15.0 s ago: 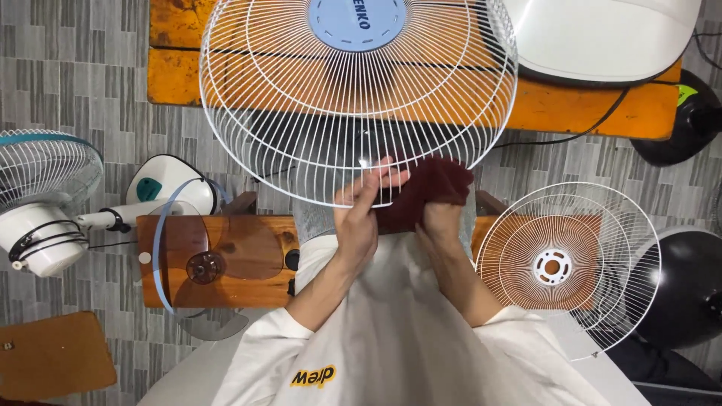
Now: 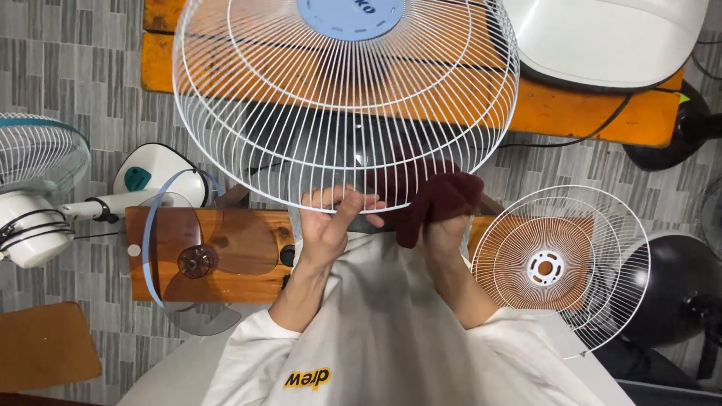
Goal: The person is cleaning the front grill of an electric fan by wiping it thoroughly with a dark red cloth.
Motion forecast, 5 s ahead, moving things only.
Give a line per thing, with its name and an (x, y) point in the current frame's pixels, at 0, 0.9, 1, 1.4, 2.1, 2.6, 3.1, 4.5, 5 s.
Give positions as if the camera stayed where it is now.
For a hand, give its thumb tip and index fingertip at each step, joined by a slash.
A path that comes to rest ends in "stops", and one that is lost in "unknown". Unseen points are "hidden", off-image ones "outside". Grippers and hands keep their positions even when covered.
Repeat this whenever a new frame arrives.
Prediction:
dark red cloth: (431, 197) (424, 208) (423, 208) (425, 202) (421, 210) (409, 212) (409, 209) (416, 203) (423, 192)
left hand: (361, 194)/(377, 200) (348, 200)/(367, 204) (349, 198)/(369, 202) (349, 199)/(369, 204) (366, 198)/(383, 201) (370, 197)/(385, 202) (369, 194)/(384, 199) (366, 185)/(384, 187) (383, 198)/(385, 206)
right hand: (441, 181)/(437, 193) (439, 196)/(437, 197) (436, 195)/(435, 195) (435, 192)/(435, 188) (433, 201)/(430, 198) (419, 196)/(418, 208) (410, 200)/(404, 208) (413, 189)/(414, 204) (421, 180)/(421, 201)

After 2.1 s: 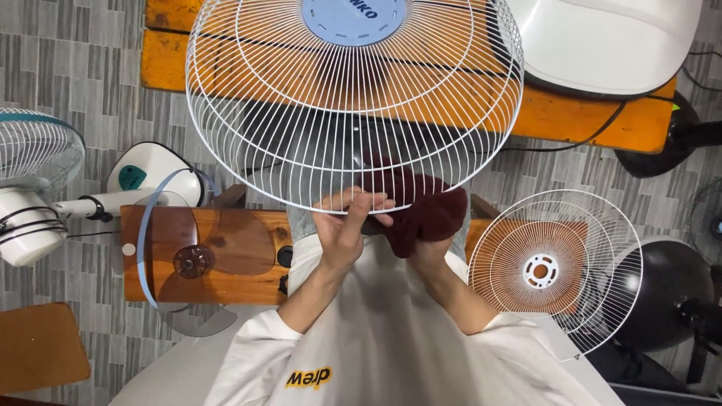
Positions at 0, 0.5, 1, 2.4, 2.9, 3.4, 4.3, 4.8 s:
dark red cloth: (420, 210) (408, 212) (408, 208) (416, 202) (423, 191) (425, 185) (422, 192) (423, 194)
left hand: (367, 196)/(384, 199) (371, 195)/(386, 200) (370, 192)/(385, 197) (368, 182)/(385, 185) (384, 196)/(385, 204) (387, 195)/(392, 197) (397, 194)/(401, 207) (401, 198)/(391, 224)
right hand: (431, 201)/(429, 198) (418, 196)/(417, 207) (409, 200)/(403, 207) (413, 188)/(414, 203) (421, 179)/(421, 200) (434, 169)/(434, 192) (438, 161)/(428, 185) (433, 176)/(422, 198)

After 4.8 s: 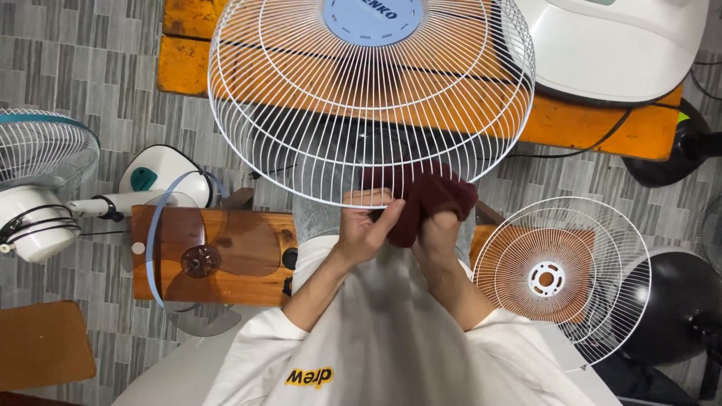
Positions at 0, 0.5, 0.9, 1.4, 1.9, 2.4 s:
dark red cloth: (426, 198) (419, 210) (416, 209) (428, 203) (433, 203) (424, 209)
left hand: (404, 202)/(395, 227) (397, 199)/(393, 230) (394, 201)/(388, 231) (397, 200)/(396, 228) (404, 203)/(403, 230) (385, 193)/(396, 218)
right hand: (437, 181)/(426, 202) (429, 187)/(418, 207) (419, 189)/(408, 210) (425, 185)/(415, 207) (429, 183)/(430, 207) (425, 198)/(421, 210)

